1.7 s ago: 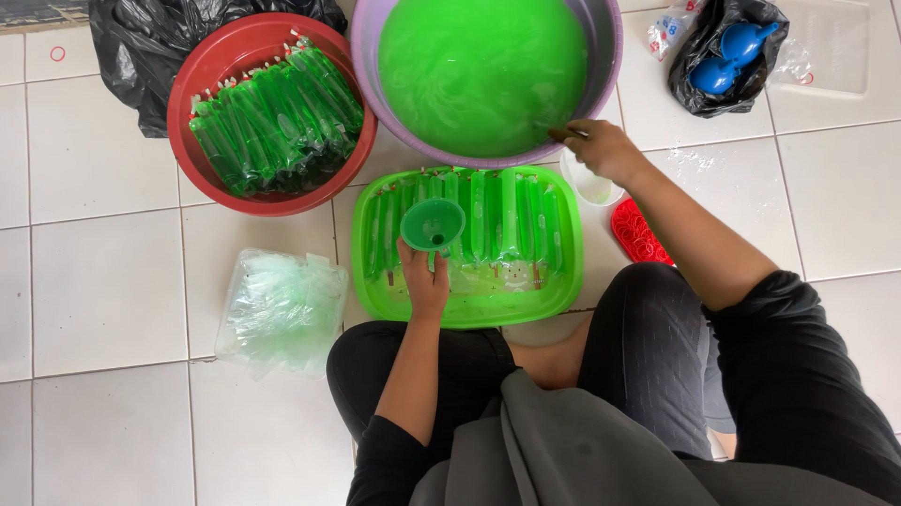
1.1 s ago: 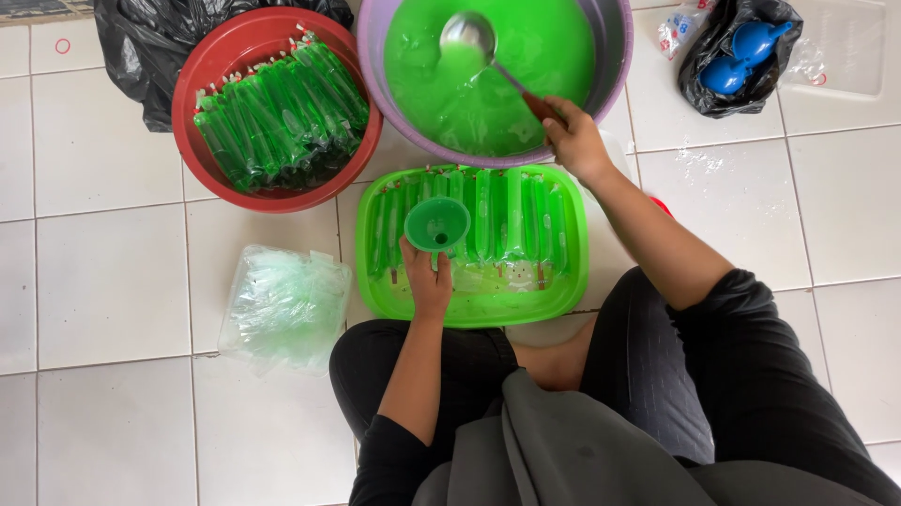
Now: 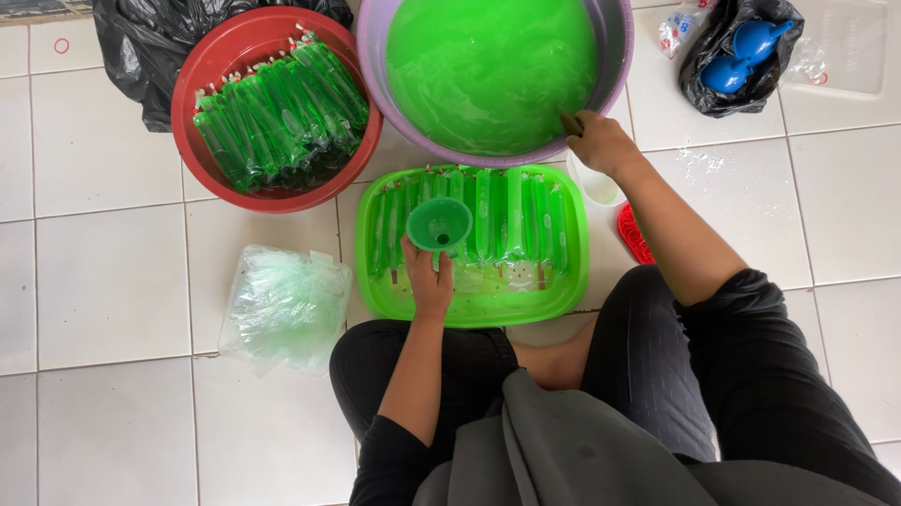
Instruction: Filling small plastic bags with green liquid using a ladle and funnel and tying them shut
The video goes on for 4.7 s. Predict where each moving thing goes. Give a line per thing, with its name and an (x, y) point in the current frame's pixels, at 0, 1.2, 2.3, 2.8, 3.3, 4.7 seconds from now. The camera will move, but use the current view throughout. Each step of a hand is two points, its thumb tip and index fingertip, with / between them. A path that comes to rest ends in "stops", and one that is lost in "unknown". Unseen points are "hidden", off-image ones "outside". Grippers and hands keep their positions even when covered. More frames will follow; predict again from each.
metal ladle with wooden handle: (566, 119) (534, 41) (488, 104) (547, 69) (543, 104) (579, 113)
green plastic funnel: (439, 226) (438, 224) (439, 225) (438, 224) (445, 231) (446, 156)
left hand: (436, 248)/(443, 234) (443, 248)/(438, 229) (437, 248)/(442, 233) (441, 249)/(439, 230) (443, 253)/(449, 240) (448, 187)/(440, 190)
right hand: (570, 138)/(578, 121) (553, 76)/(554, 59) (512, 124)/(508, 106) (575, 107)/(571, 88) (581, 116)/(575, 98) (640, 101)/(644, 113)

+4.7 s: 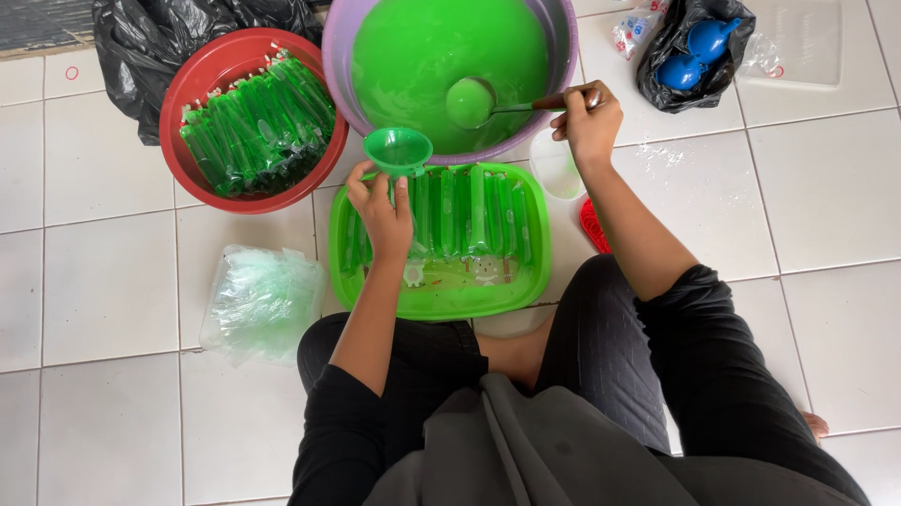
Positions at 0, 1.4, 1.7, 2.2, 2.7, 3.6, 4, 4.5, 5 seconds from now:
metal ladle with wooden handle: (518, 107) (545, 50) (542, 48) (544, 37) (538, 38) (529, 48) (527, 60) (506, 107) (531, 34)
green plastic funnel: (397, 150) (449, 108) (443, 98) (436, 94) (432, 97) (424, 102) (419, 103) (416, 106) (416, 115)
narrow clear plastic bag: hidden hidden hidden (450, 164) (449, 164) (445, 167) (440, 165) (441, 166) (432, 179)
left hand: (400, 179)/(395, 183) (448, 135)/(438, 133) (443, 121)/(433, 121) (440, 114)/(430, 115) (438, 115)/(428, 117) (433, 122)/(423, 130) (430, 123)/(418, 135) (427, 129)/(422, 113) (421, 148)/(415, 156)
right hand: (572, 93)/(576, 103) outside/(644, 5) outside/(664, 7) outside/(682, 25) (688, 5)/(677, 42) (654, 9)/(656, 62) (640, 56)/(625, 44) (581, 196)/(581, 167) (631, 47)/(630, 48)

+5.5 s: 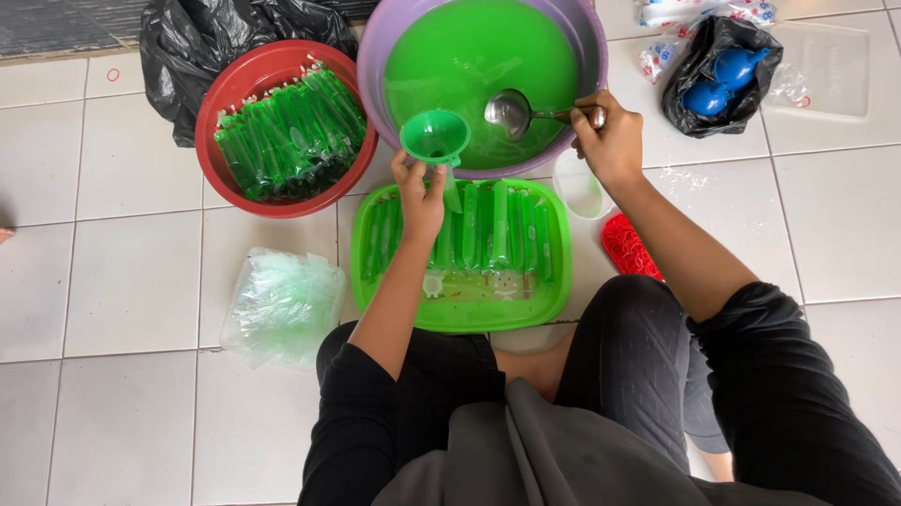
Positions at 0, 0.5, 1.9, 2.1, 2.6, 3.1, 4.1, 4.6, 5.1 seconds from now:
metal ladle with wooden handle: (545, 115) (557, 94) (541, 96) (545, 94) (586, 83) (514, 195) (503, 210) stops
green plastic funnel: (435, 138) (439, 137) (438, 138) (439, 138) (429, 139) (411, 156) (498, 205) (545, 88) (580, 195)
narrow clear plastic bag: (450, 193) (451, 192) (458, 186) (456, 188) (451, 197) (444, 209) (493, 253) (494, 245) (491, 230)
left hand: (440, 167)/(437, 156) (444, 166)/(443, 153) (448, 157)/(449, 151) (448, 158)/(446, 163) (440, 171)/(444, 154) (430, 188)/(437, 172) (495, 229)/(500, 220) (501, 220)/(505, 213) (501, 208)/(501, 204)
right hand: (576, 110)/(577, 109) (625, 69)/(625, 80) (652, 91)/(644, 89) (662, 79)/(652, 86) (660, 81)/(658, 83) (542, 257)/(533, 248) (495, 230)/(526, 211) (555, 109)/(569, 94) (599, 188)/(602, 183)

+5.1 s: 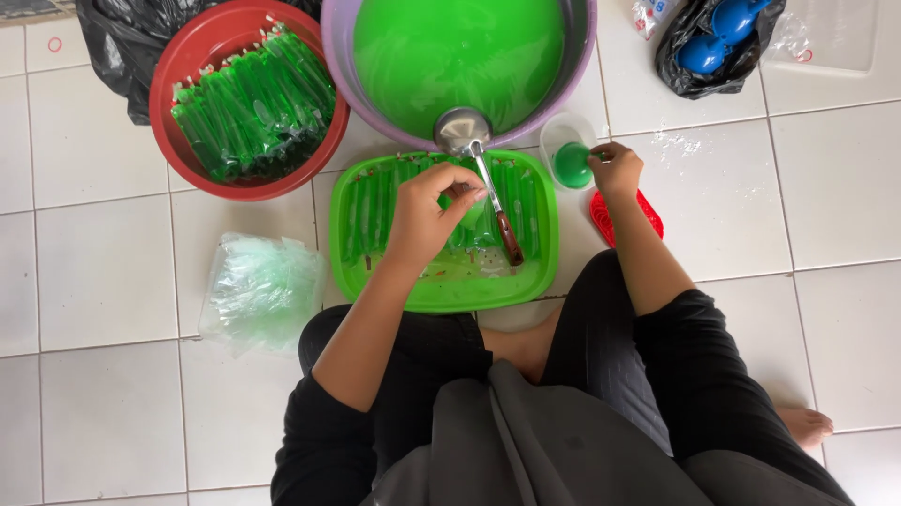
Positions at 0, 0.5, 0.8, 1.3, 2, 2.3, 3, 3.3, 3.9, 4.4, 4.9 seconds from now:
narrow clear plastic bag: (474, 214) (475, 180) (509, 151) (529, 120) (528, 122) (528, 136) (528, 246) (518, 246) (528, 246) (523, 242) (516, 294)
red rubber band: hidden hidden hidden hidden hidden hidden hidden hidden hidden (646, 206) (521, 236)
left hand: (485, 189)/(484, 185) (483, 145)/(481, 144) (484, 134)/(508, 126) (510, 96)/(527, 102) (501, 87)/(523, 95) (525, 125)/(526, 107) (546, 230)/(521, 224) (538, 224)/(544, 195) (536, 232)/(541, 214) (532, 228)/(533, 206) (529, 283)/(523, 273)
right hand: (592, 157)/(594, 151) (477, 156)/(481, 152) (511, 123)/(521, 121) (530, 79)/(533, 79) (525, 77)/(527, 76) (537, 113)/(539, 106) (535, 210)/(536, 205) (588, 171)/(597, 158) (629, 214)/(628, 213) (640, 201)/(643, 196) (523, 239)/(527, 232)

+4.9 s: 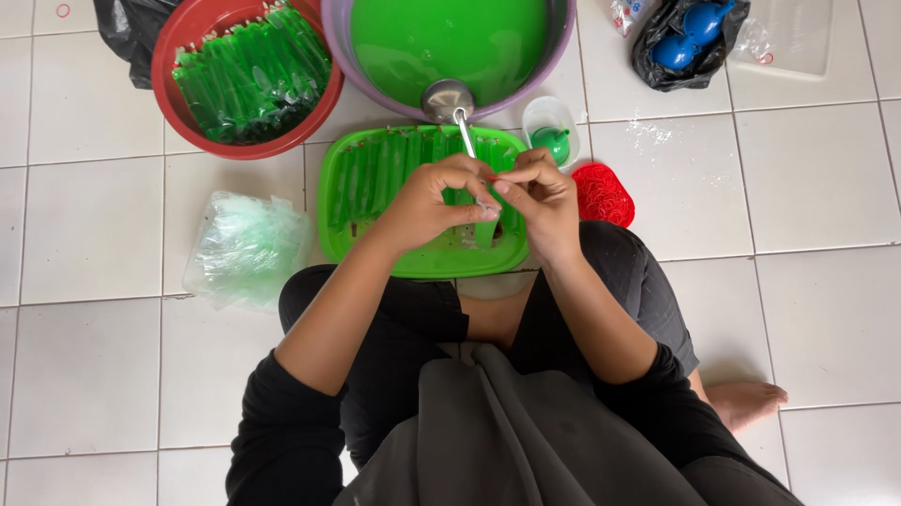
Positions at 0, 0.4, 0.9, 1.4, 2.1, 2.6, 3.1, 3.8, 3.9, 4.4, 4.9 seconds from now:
narrow clear plastic bag: (486, 226) (466, 245) (428, 214) (426, 199) (504, 227) (499, 213) (474, 126) (557, 208) (549, 201) (533, 233) (501, 238)
red rubber band: (494, 180) (480, 207) (472, 193) (471, 178) (551, 199) (545, 199) (537, 195) (544, 205) (540, 211) (554, 229) (523, 204)
left hand: (498, 216)/(493, 207) (482, 233)/(482, 222) (433, 187)/(427, 184) (421, 159)/(413, 157) (526, 213)/(526, 208) (520, 205)/(517, 198) (530, 190)/(520, 179) (533, 217)/(536, 204) (542, 216)/(543, 209) (545, 237)/(543, 240) (523, 197)/(521, 194)
right hand: (495, 183)/(500, 176) (476, 209)/(478, 201) (533, 180)/(530, 177) (573, 178)/(568, 173) (599, 216)/(611, 204) (586, 231)/(599, 223) (568, 252)/(580, 242) (589, 208)/(603, 209) (599, 171)/(621, 169) (539, 225)/(563, 154) (511, 196)/(528, 166)

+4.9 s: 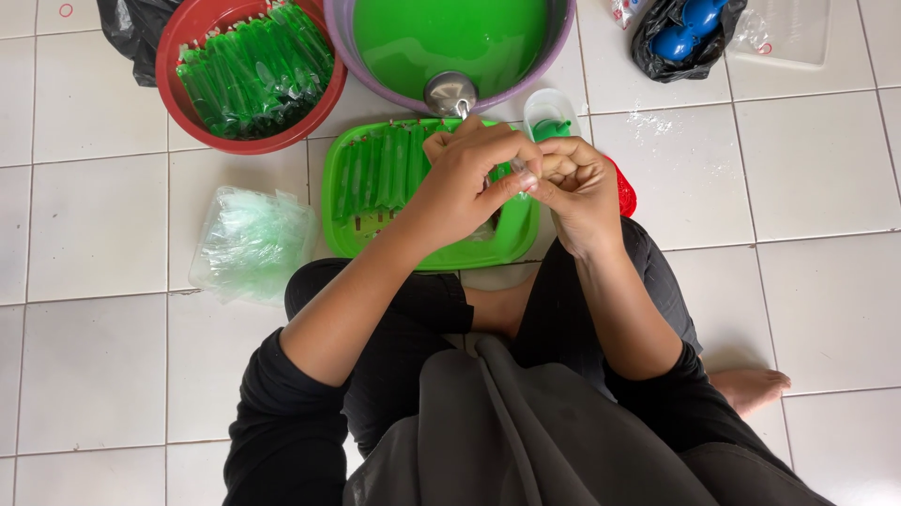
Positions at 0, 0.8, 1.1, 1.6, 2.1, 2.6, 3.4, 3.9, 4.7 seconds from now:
narrow clear plastic bag: (514, 221) (492, 242) (499, 235) (494, 242) (478, 239) (479, 208) (479, 201) (477, 218) (494, 237)
red rubber band: (535, 186) (497, 212) (495, 203) (492, 198) (489, 193) (485, 187) (482, 176) (481, 197) (498, 196)
left hand: (537, 176)/(535, 174) (498, 196)/(497, 203) (492, 203)/(485, 213) (482, 207)/(476, 215) (457, 231)/(445, 230) (469, 169)/(466, 187) (476, 177)/(468, 127) (461, 174)/(475, 148) (502, 201)/(499, 162)
right hand: (522, 179)/(538, 149) (489, 210)/(505, 183) (487, 214)/(504, 188) (478, 221)/(488, 209) (472, 223)/(467, 228) (488, 183)/(494, 196) (491, 174)/(496, 185) (478, 195)/(488, 215) (505, 195)/(530, 181)

